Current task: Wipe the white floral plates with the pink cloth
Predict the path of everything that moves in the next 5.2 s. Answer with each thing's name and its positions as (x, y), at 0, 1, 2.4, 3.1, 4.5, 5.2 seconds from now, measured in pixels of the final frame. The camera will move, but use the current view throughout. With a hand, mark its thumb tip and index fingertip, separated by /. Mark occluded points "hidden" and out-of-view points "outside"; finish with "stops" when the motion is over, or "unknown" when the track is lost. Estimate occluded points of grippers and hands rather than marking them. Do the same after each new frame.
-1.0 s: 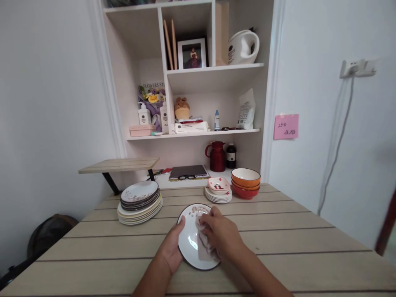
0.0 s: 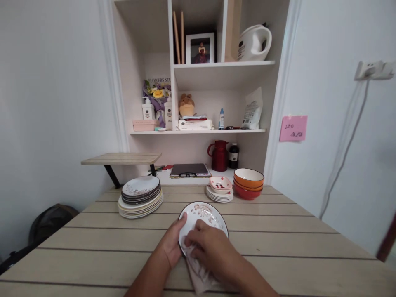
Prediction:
white floral plate with dark rim: (204, 233) (205, 238) (205, 236) (204, 237) (205, 248) (198, 239)
pink cloth: (200, 271) (193, 260) hidden (194, 248) (204, 243) (197, 235)
left hand: (189, 214)/(198, 217) (193, 216)/(201, 221) (189, 212)/(202, 218) (189, 212)/(203, 218) (189, 214)/(203, 219) (180, 209)/(176, 198)
right hand: (198, 251)/(188, 245) (193, 229)/(187, 225) unknown

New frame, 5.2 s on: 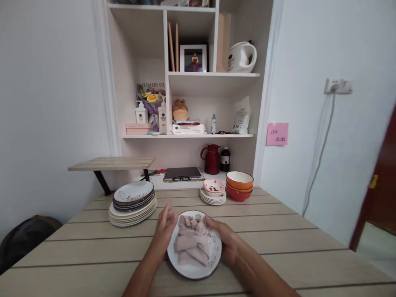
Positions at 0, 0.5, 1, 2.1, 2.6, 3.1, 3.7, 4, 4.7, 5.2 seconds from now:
white floral plate with dark rim: (194, 244) (200, 219) (191, 225) (195, 223) (197, 223) (197, 224) (191, 235) (196, 222) (199, 219) (191, 230)
pink cloth: (193, 240) (199, 216) (196, 222) (197, 219) (203, 221) (202, 222) (187, 209) (204, 222) (195, 218) (193, 211)
left hand: (176, 214)/(171, 203) (186, 220)/(186, 204) (184, 227)/(194, 208) (196, 231)/(198, 229) (197, 238)/(210, 226) (198, 239)/(207, 220) (186, 222)/(188, 213) (201, 237)/(205, 228) (195, 231)/(196, 223) (189, 222)/(191, 211)
right hand: (204, 217)/(193, 223) (215, 209)/(206, 209) (207, 210)/(202, 208) (211, 209)/(198, 213) (213, 209)/(200, 212) (212, 207)/(200, 210) (205, 210)/(198, 211) (213, 207)/(202, 209) (215, 207)/(207, 208) (206, 209)/(199, 209)

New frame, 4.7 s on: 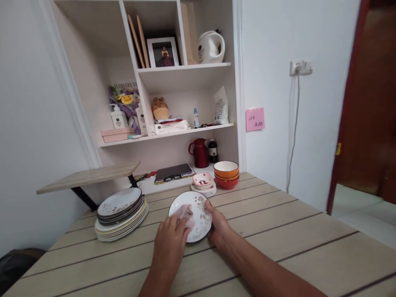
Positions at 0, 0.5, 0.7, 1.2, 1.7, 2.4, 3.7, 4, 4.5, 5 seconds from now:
white floral plate with dark rim: (191, 217) (182, 230) (186, 224) (179, 235) (183, 227) (186, 222) (183, 229) (185, 226) (194, 213) (183, 232)
pink cloth: (185, 217) (182, 211) (177, 213) (185, 217) (189, 218) (184, 217) (189, 219) (197, 225) (184, 218) (191, 221)
left hand: (186, 230)/(187, 221) (179, 223)/(180, 211) (178, 224)/(178, 217) (184, 226)/(185, 213) (188, 230)/(188, 222) (183, 227)/(184, 219) (184, 229)/(187, 216) (194, 239)/(203, 227) (182, 228)/(189, 218) (188, 233)/(198, 223)
right hand: (204, 202)/(197, 204) (194, 206)/(189, 207) (198, 205)/(193, 207) (192, 208)/(187, 209) (197, 206)/(188, 211) (200, 204)/(190, 208) (196, 206)/(188, 212) (198, 205)/(191, 211) (207, 198)/(199, 201) (196, 203)/(189, 209)

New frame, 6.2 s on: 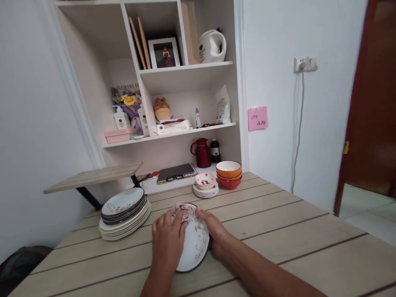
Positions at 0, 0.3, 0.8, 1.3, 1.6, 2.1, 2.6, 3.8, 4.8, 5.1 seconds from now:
white floral plate with dark rim: (184, 237) (189, 231) (187, 233) (190, 229) (187, 230) (191, 223) (185, 227) (191, 226) (196, 217) (195, 226)
pink cloth: (182, 214) (186, 219) (187, 216) (191, 224) (192, 220) (195, 225) (193, 219) (181, 217) (200, 216) (202, 224)
left hand: (182, 224)/(184, 213) (187, 228)/(189, 219) (187, 226)/(189, 213) (193, 232)/(195, 221) (189, 229)/(192, 211) (195, 233)/(196, 225) (190, 229)/(193, 210) (180, 223)/(177, 211) (189, 232)/(190, 223) (194, 247)/(201, 218)
right hand: (195, 208)/(189, 212) (199, 205)/(192, 211) (198, 206)/(191, 212) (201, 204)/(191, 213) (200, 205)/(191, 211) (204, 203)/(193, 209) (200, 204)/(192, 208) (201, 205)/(192, 212) (207, 195)/(197, 202) (204, 199)/(195, 205)

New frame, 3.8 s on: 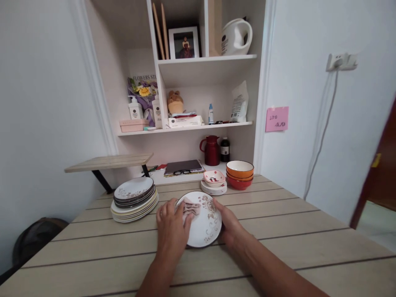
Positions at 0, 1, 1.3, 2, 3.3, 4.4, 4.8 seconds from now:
white floral plate with dark rim: (198, 219) (204, 212) (203, 220) (200, 226) (197, 223) (191, 229) (199, 218)
pink cloth: (189, 209) (210, 211) (211, 219) (210, 224) (212, 224) (201, 215) (188, 208)
left hand: (188, 214)/(185, 203) (198, 224)/(200, 215) (201, 239)/(211, 213) (209, 239)/(213, 226) (202, 232)/(217, 217) (190, 220)/(203, 204) (182, 218)/(187, 208)
right hand: (210, 200)/(199, 206) (218, 191)/(206, 197) (214, 194)/(204, 200) (208, 201)/(200, 209) (212, 194)/(201, 201) (206, 199)/(197, 203) (213, 196)/(204, 199)

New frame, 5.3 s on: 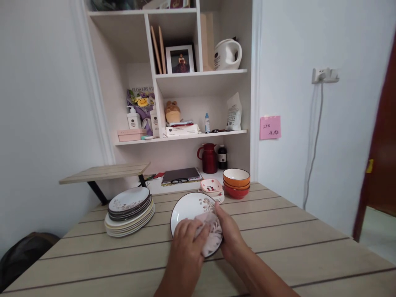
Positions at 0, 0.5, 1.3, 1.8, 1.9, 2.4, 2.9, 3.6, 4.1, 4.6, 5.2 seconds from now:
white floral plate with dark rim: (197, 225) (190, 235) (202, 232) (206, 213) (202, 216) (200, 236) (200, 218) (197, 226) (199, 228) (202, 215) (199, 228)
pink cloth: (210, 232) (173, 215) (169, 225) (186, 232) (183, 235) (175, 226) (176, 230) (172, 227) (168, 222) (175, 228) (170, 226)
left hand: (192, 246)/(209, 226) (168, 224)/(170, 214) (174, 221)/(172, 207) (194, 228)/(193, 221) (192, 227)/(190, 220) (184, 226)/(180, 215) (187, 224)/(183, 215) (185, 225)/(183, 218) (181, 220)/(178, 207) (187, 223)/(185, 215) (182, 222)/(180, 219)
right hand: (213, 202)/(203, 204) (201, 213)/(197, 212) (206, 215)/(205, 202) (212, 208)/(216, 198) (209, 210)/(212, 201) (204, 216)/(204, 206) (212, 207)/(212, 201) (205, 218)/(204, 205) (209, 208)/(209, 203) (215, 205)/(217, 195) (206, 211)/(204, 203)

